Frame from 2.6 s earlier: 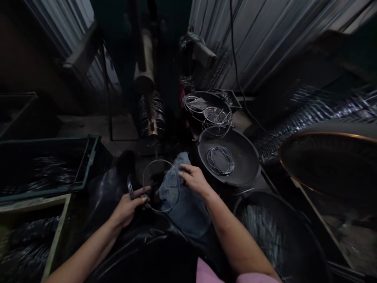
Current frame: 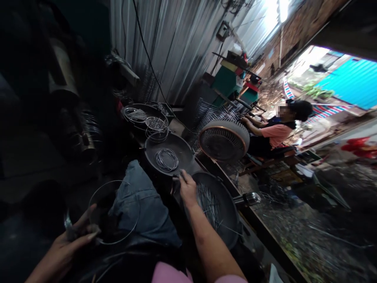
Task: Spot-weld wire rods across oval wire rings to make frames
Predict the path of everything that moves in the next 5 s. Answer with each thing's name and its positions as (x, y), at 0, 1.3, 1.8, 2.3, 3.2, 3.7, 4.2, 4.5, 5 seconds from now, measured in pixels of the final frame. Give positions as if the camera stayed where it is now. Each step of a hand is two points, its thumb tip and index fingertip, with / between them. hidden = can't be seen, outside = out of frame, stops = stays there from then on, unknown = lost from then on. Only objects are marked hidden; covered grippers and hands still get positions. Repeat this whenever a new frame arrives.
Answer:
oval wire ring: (114, 212) (103, 180) (101, 168) (100, 161) (81, 186) (77, 177) (75, 173) (69, 174) (38, 213)
bunch of wire rings: (69, 225) (36, 204) (42, 189) (47, 176) outside outside outside (4, 214) (4, 246)
bundle of straight wire rods: (177, 180) (77, 191) (77, 180) (75, 168) (81, 186) (79, 177) (77, 172) (51, 168) (23, 171)
left hand: (97, 234)/(93, 208) (73, 207)/(77, 185) (74, 191)/(80, 171) (77, 179)/(82, 161) (35, 215)/(45, 191) (34, 202)/(44, 181) (36, 197)/(46, 179) (29, 196)/(48, 186) outside/(41, 205)
right hand: (179, 178)/(178, 171) (99, 219)/(87, 205) (98, 203)/(88, 192) (97, 190)/(86, 182) (104, 206)/(92, 197) (103, 197)/(88, 187) (100, 191)/(90, 182) (74, 187)/(62, 185) (52, 188)/(56, 192)

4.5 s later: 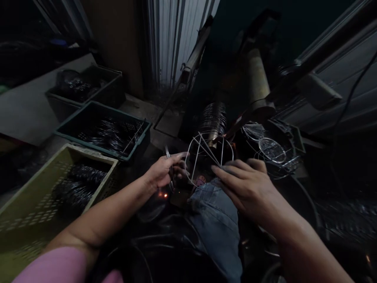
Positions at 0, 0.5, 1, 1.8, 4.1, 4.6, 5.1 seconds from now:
oval wire ring: (210, 161) (182, 173) (209, 174) (215, 168) hidden hidden hidden
bunch of wire rings: (169, 158) (163, 176) (172, 154) (179, 145) hidden hidden (172, 176)
bundle of straight wire rods: (209, 152) (192, 142) hidden hidden hidden hidden hidden
left hand: (182, 157)/(188, 156) (163, 157)/(181, 165) (190, 168)/(192, 159) (197, 157)/(201, 150) unknown
right hand: (216, 179)/(207, 169) (199, 165)/(197, 168) (220, 161)/(222, 167) (235, 158)/(234, 158) unknown

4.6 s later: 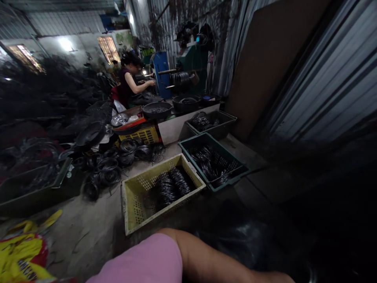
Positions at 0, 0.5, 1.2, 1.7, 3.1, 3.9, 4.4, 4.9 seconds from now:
bunch of wire rings: hidden (314, 265) (362, 277) outside (303, 238) (320, 234) (333, 230) (340, 235)

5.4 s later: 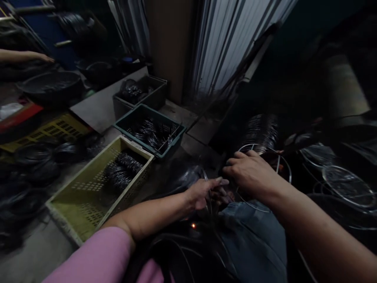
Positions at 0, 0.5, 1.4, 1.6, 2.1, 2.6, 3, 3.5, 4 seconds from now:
oval wire ring: (263, 178) (245, 195) (262, 179) (261, 179) (267, 176) (285, 189) (287, 187) hidden hidden
bunch of wire rings: (207, 187) (206, 166) (219, 152) (218, 152) (222, 150) (242, 152) (244, 151) (212, 172) (219, 188)
left hand: (221, 177)/(229, 184) (223, 183)/(226, 176) (240, 168)/(239, 160) (240, 167)/(239, 160) (245, 165)/(246, 158) (264, 172)/(266, 165) (267, 171)/(270, 164) (212, 193)/(227, 174) (231, 213)/(231, 195)
right hand: (235, 173)/(227, 174) (270, 186)/(263, 188) (282, 165)/(280, 170) (282, 166)/(280, 171) (283, 162)/(285, 167) (308, 179)/(311, 184) (311, 179)/(314, 183) (250, 179)/(262, 170) (269, 225)/(260, 225)

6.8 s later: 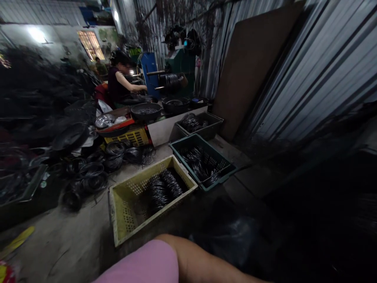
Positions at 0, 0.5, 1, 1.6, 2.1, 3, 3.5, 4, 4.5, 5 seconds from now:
bunch of wire rings: hidden hidden (279, 243) (333, 261) (353, 261) (362, 251) (307, 224) (309, 219) (315, 218) (309, 218)

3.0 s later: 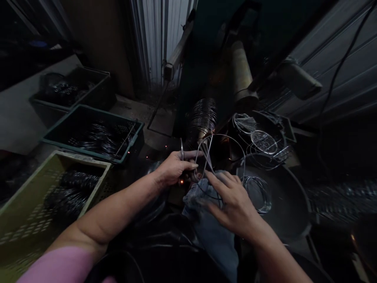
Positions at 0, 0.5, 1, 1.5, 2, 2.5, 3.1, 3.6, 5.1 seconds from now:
oval wire ring: (221, 165) (197, 171) (196, 165) (199, 158) (198, 159) (197, 161) (181, 201) (201, 176) (209, 167)
bunch of wire rings: (182, 151) (158, 155) (159, 151) (162, 147) (161, 149) (157, 150) (159, 158) (160, 165) (178, 142)
bundle of straight wire rods: (207, 156) (196, 165) (196, 159) (199, 152) (198, 154) (199, 155) (181, 185) (225, 165) (232, 166)
left hand: (198, 166)/(203, 154) (175, 172)/(180, 158) (175, 166)/(180, 153) (178, 160)/(183, 148) (178, 161)/(183, 151) (175, 163)/(180, 154) (181, 224)/(187, 221) (182, 177)/(185, 168) (203, 159)/(199, 144)
right hand: (208, 197)/(204, 171) (200, 201)/(198, 180) (203, 193)/(199, 174) (208, 185)/(202, 168) (208, 184)/(201, 168) (204, 194)/(200, 174) (196, 211)/(187, 208) (220, 177)/(220, 174) (227, 166)/(227, 167)

